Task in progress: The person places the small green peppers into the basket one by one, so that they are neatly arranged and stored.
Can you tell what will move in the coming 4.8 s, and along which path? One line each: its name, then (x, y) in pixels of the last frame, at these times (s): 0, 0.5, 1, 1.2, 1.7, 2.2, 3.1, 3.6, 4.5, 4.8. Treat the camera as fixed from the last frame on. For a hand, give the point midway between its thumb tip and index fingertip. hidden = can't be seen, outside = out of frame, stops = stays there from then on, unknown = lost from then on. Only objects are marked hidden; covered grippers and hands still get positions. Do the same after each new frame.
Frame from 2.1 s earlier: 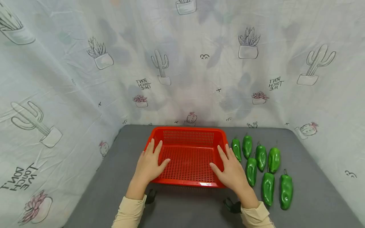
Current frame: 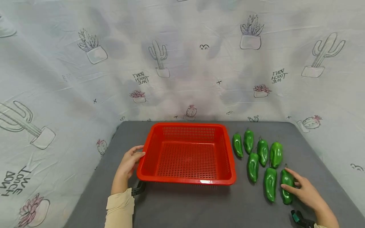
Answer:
green pepper: (287, 186) (285, 186) (284, 186) (284, 185) (288, 181) (283, 164) (260, 145) (236, 139) (202, 135) (192, 137)
right hand: (285, 177) (281, 178) (279, 177) (280, 176) (285, 171) (282, 160) (260, 142) (235, 135) (199, 128) (189, 131)

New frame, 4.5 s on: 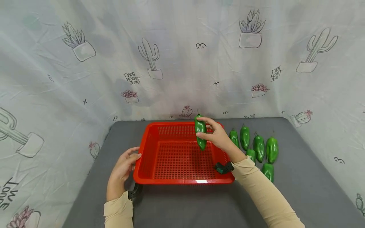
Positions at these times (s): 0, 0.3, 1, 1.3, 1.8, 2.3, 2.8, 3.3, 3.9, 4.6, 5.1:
green pepper: (201, 132) (191, 135) (175, 141) (170, 146) (165, 152) (163, 156) (160, 158) (159, 160) (158, 160) (158, 160) (159, 157)
right hand: (196, 126) (185, 129) (167, 136) (161, 141) (156, 148) (154, 152) (151, 154) (152, 155) (151, 157) (151, 155) (155, 148)

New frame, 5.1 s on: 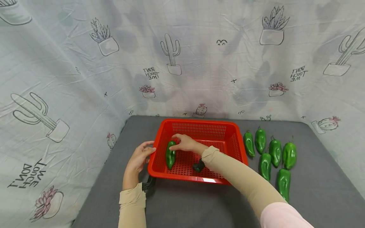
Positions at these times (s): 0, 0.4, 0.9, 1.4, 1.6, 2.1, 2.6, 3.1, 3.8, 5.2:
green pepper: (284, 185) (284, 185) (284, 185) (284, 185) (284, 185) (284, 185) (284, 185) (284, 185) (284, 185) (281, 178)
right hand: (168, 144) (175, 137) (184, 126) (197, 117) (206, 114) (230, 118) (255, 134) (285, 151) (287, 172) (275, 173)

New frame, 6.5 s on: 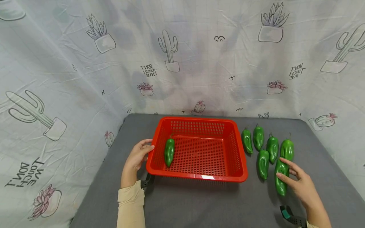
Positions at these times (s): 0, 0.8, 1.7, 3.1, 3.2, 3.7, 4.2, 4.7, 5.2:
green pepper: (282, 176) (268, 155) (248, 138) (216, 129) (213, 130) (201, 133) (191, 140) (186, 143) (184, 146)
right hand: (279, 166) (265, 145) (244, 131) (212, 122) (209, 122) (195, 126) (184, 134) (178, 138) (176, 142)

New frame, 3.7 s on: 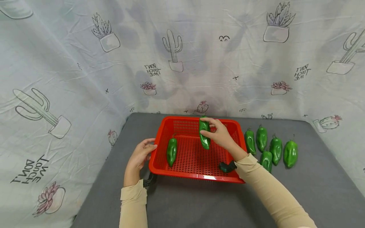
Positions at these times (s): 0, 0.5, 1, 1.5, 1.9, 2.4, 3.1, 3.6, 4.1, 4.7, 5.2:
green pepper: (205, 133) (195, 140) (189, 143) (187, 146) (184, 148) (183, 150) stops
right hand: (199, 126) (188, 133) (181, 138) (179, 142) (177, 143) (176, 145) (176, 147) (176, 147) (175, 146) (175, 145) (178, 143)

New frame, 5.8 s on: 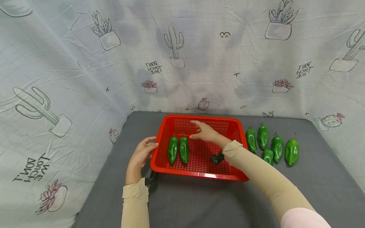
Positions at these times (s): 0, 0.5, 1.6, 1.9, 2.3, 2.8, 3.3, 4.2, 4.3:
right hand: (188, 129) (201, 119) (260, 114) (283, 121) (297, 134) (292, 144) (288, 145) (289, 143) (290, 142)

